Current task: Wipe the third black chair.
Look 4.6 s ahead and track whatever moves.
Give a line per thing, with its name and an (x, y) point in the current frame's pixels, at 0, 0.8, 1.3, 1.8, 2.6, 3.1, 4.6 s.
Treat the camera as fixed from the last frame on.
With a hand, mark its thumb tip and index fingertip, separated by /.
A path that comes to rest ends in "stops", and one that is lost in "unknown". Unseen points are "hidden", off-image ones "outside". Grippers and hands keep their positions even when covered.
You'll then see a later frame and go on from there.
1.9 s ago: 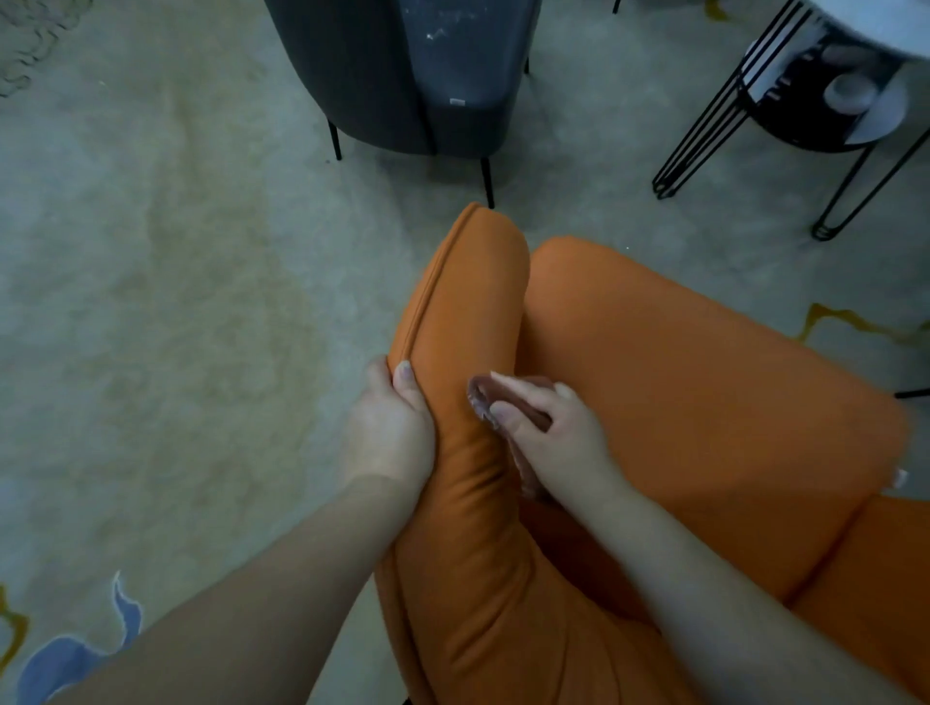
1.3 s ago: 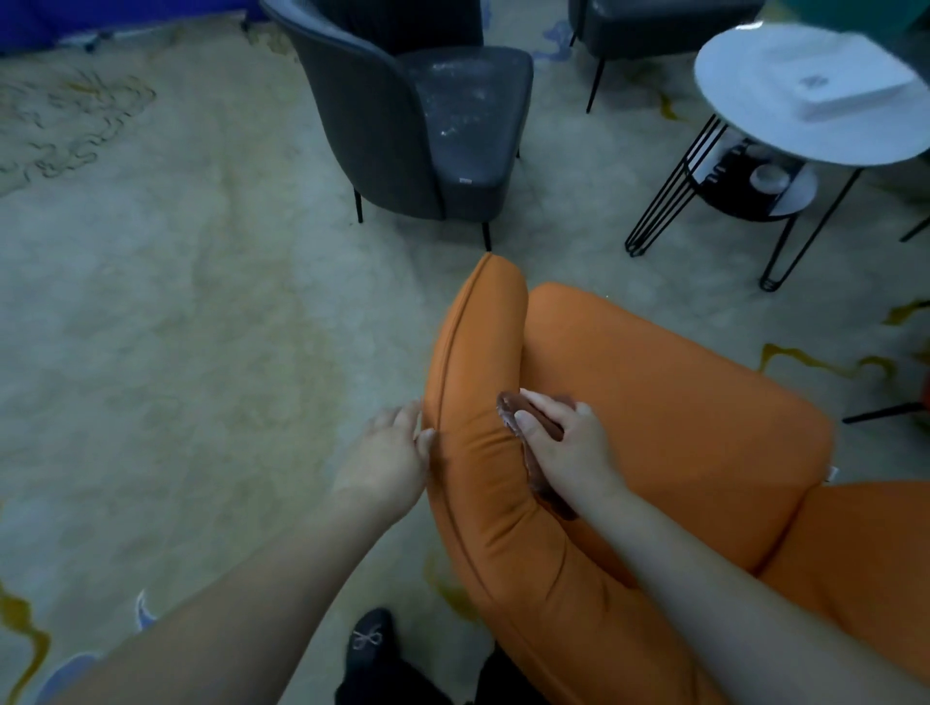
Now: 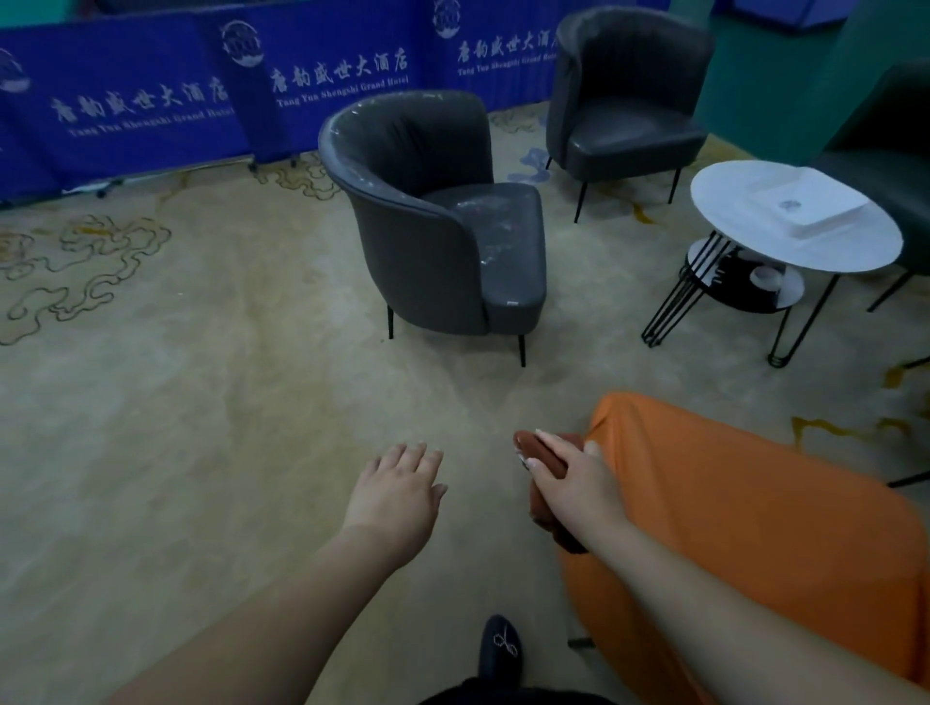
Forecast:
folded brown cloth: (549, 480) (502, 325) (552, 278) (581, 222) (609, 157) (598, 131) (489, 155)
left hand: (442, 477)/(437, 440) (412, 315)/(417, 297) (472, 262)/(477, 249) (508, 213)/(510, 205) (537, 166)/(533, 161) (533, 159)/(519, 160) (517, 199)/(503, 211)
right hand: (534, 456)/(539, 428) (491, 304)/(502, 293) (546, 259)/(557, 253) (574, 207)/(581, 203) (600, 146)/(603, 143) (587, 123)/(583, 121) (489, 157)/(470, 155)

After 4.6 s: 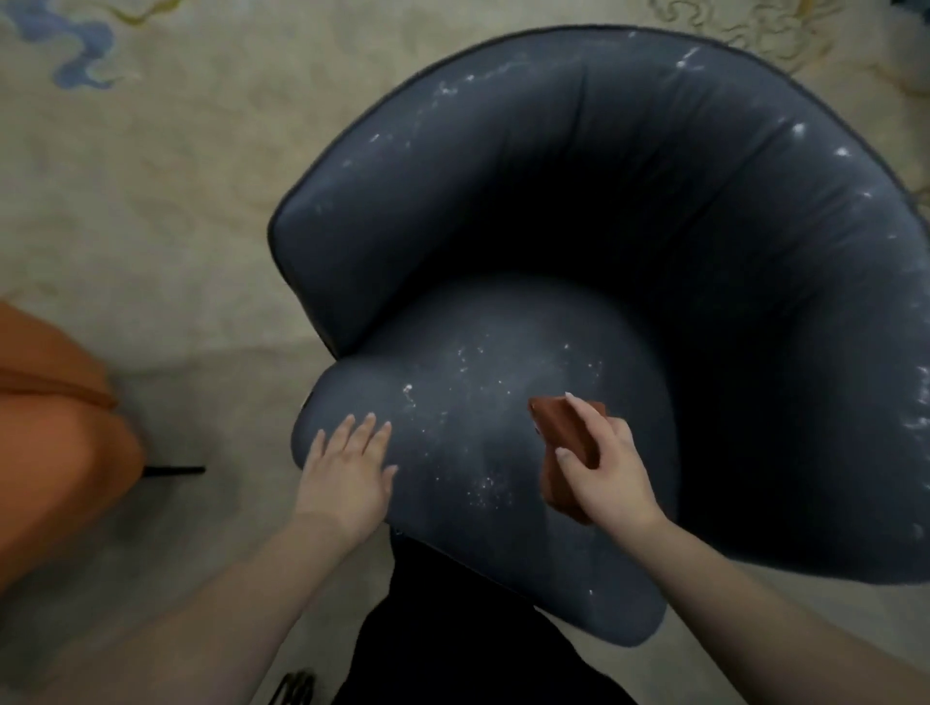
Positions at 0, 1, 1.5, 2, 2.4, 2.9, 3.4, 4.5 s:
folded brown cloth: (564, 448) (427, 393) (439, 364) (424, 342) (425, 338) (408, 359) (414, 424) (462, 431)
left hand: (394, 455)/(386, 410) (360, 411)/(352, 388) (367, 410)/(355, 385) (370, 412)/(355, 386) (369, 413)/(355, 385) (372, 417)/(359, 388) (373, 442)/(363, 412) (371, 476)/(361, 440)
right hand: (560, 445)/(567, 389) (420, 411)/(427, 372) (438, 378)/(437, 337) (421, 354)/(415, 322) (419, 350)/(415, 320) (403, 370)/(402, 335) (419, 446)/(400, 406) (460, 448)/(455, 412)

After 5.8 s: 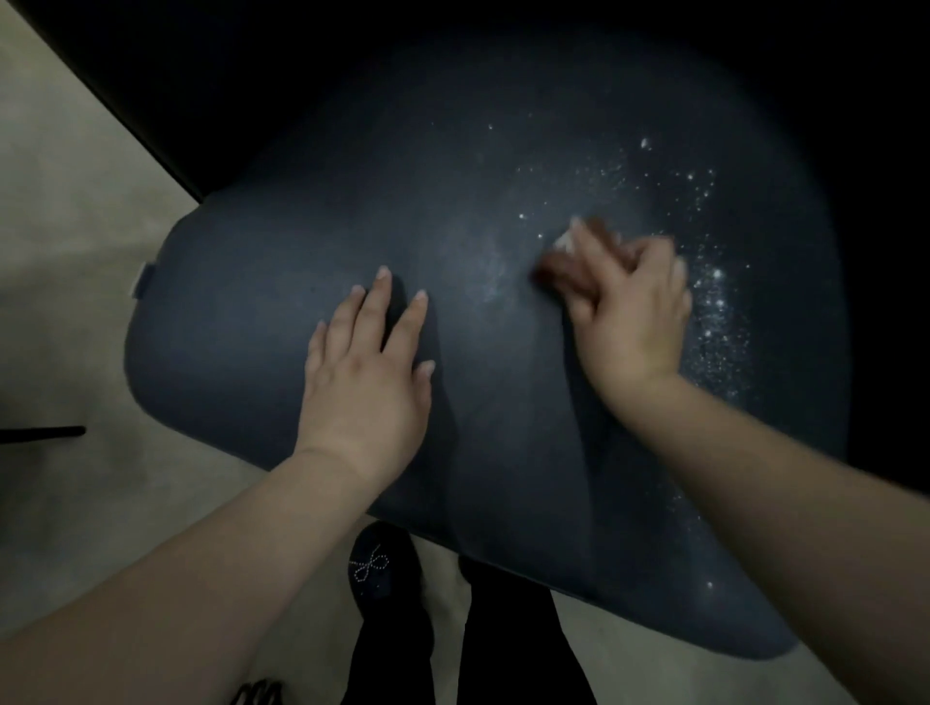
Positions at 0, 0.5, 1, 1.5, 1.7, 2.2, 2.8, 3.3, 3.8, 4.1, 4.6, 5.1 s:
folded brown cloth: (578, 263) (509, 217) (568, 155) (577, 136) (463, 171) (487, 133) (620, 89) (638, 77) (623, 159) (705, 113) (760, 127) (787, 236)
left hand: (423, 358)/(411, 288) (411, 300)/(388, 235) (438, 263)/(406, 192) (423, 215)/(370, 140) (423, 227)/(363, 150) (465, 212)/(414, 139) (533, 184)/(496, 110) (529, 198)/(500, 128) (548, 211)/(520, 137) (566, 215)/(542, 144) (578, 218)/(561, 150) (594, 247)/(592, 187)
right hand: (566, 285)/(574, 215) (507, 250)/(495, 173) (545, 180)/(559, 110) (548, 163)/(579, 92) (448, 210)/(446, 125) (481, 168)/(475, 84) (597, 116)/(628, 47) (616, 99)/(644, 34) (603, 188)/(629, 115) (674, 132)/(697, 78) (731, 138)/(763, 90) (748, 261)/(785, 198)

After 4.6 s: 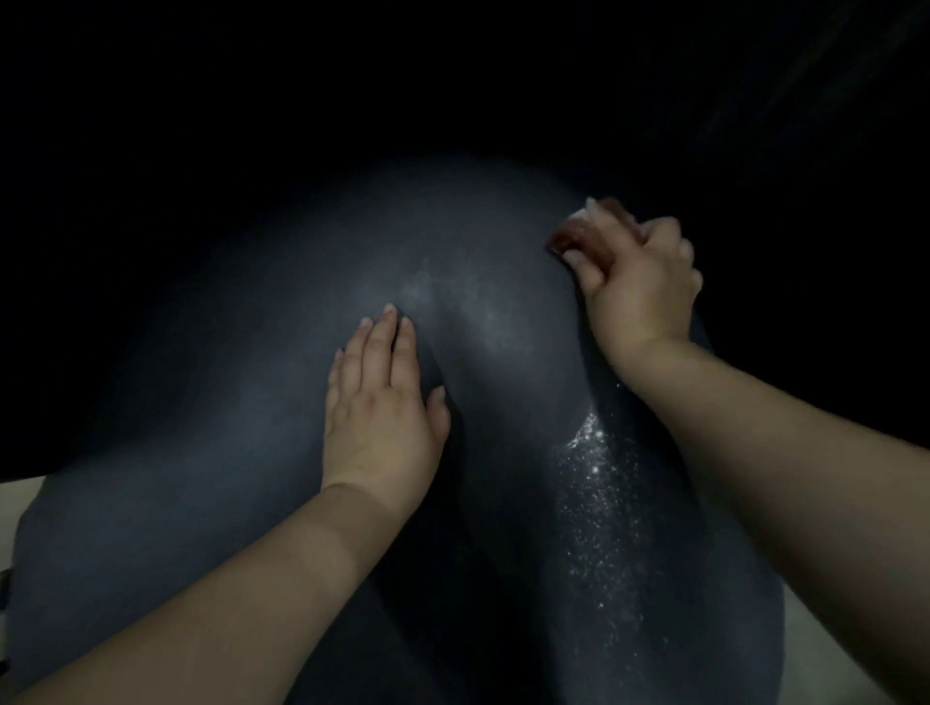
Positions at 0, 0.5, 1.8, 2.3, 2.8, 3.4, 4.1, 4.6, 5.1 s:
folded brown cloth: (593, 235) (649, 342) (723, 533) (700, 579) (738, 615) (763, 617) (657, 625) (620, 528) (591, 532)
left hand: (433, 388)/(397, 321) (459, 413)/(440, 348) (483, 449)/(485, 384) (482, 463)/(494, 398) (520, 490)/(524, 425) (511, 493)/(524, 428) (483, 506)/(502, 447) (470, 502)/(487, 445) (432, 499)/(443, 437)
right hand: (568, 252)/(585, 197) (621, 370)/(635, 307) (681, 535)/(730, 496) (671, 576)/(716, 541) (710, 607)/(750, 579) (731, 615)/(775, 586) (618, 601)/(693, 605) (581, 529)/(644, 499) (562, 555)/(599, 494)

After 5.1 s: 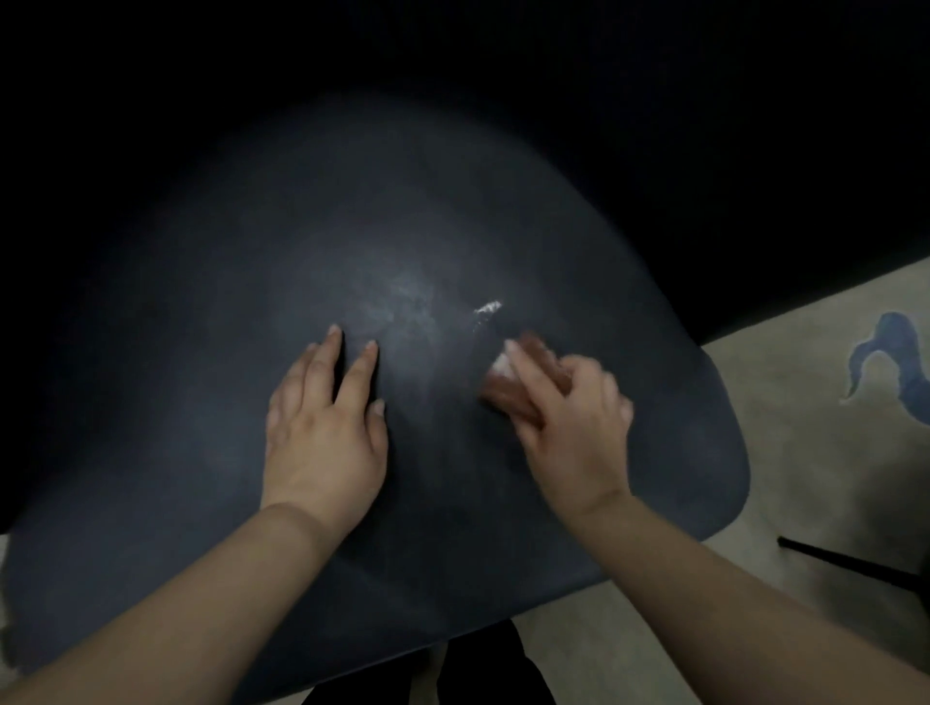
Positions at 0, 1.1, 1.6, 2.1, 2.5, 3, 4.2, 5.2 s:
folded brown cloth: (523, 379) (565, 365) (552, 328) (434, 235) (399, 252) (398, 382) hidden hidden
left hand: (372, 405)/(362, 349) (358, 437)/(353, 380) (291, 442)/(280, 389) (235, 437)/(211, 387) (223, 467)/(193, 412) (240, 474)/(218, 423) unknown
right hand: (510, 413)/(515, 342) (535, 386)/(563, 328) (526, 350)/(555, 292) (415, 254)/(426, 198) (392, 287)/(381, 233) (400, 414)/(371, 360) unknown

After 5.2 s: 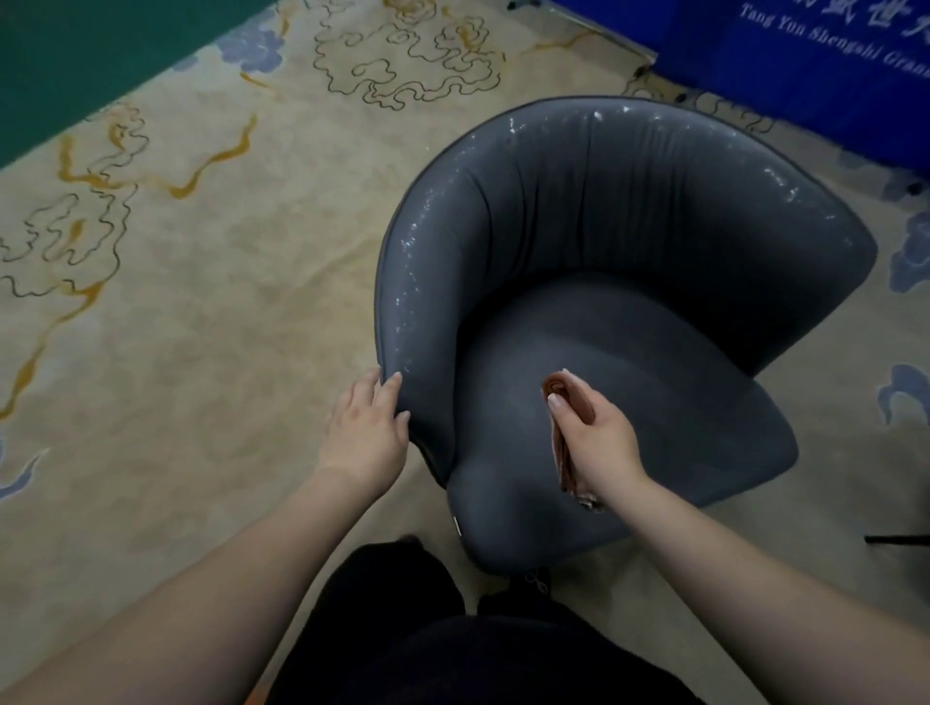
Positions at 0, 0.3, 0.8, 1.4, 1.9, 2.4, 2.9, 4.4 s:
folded brown cloth: (567, 430) (518, 402) (440, 387) (412, 371) (411, 349) (414, 313) (413, 286) (413, 254)
left hand: (402, 407)/(391, 367) (380, 352)/(373, 311) (388, 336)/(381, 277) (386, 336)/(377, 270) (390, 313)/(386, 243) (388, 308)/(384, 241) (383, 294)/(386, 236) (386, 268)/(401, 200)
right hand: (554, 394)/(560, 369) (508, 369)/(517, 347) (443, 359)/(464, 341) (395, 386)/(417, 342) (397, 368)/(414, 322) (401, 325)/(415, 287) (399, 302)/(410, 262) (405, 269)/(406, 233)

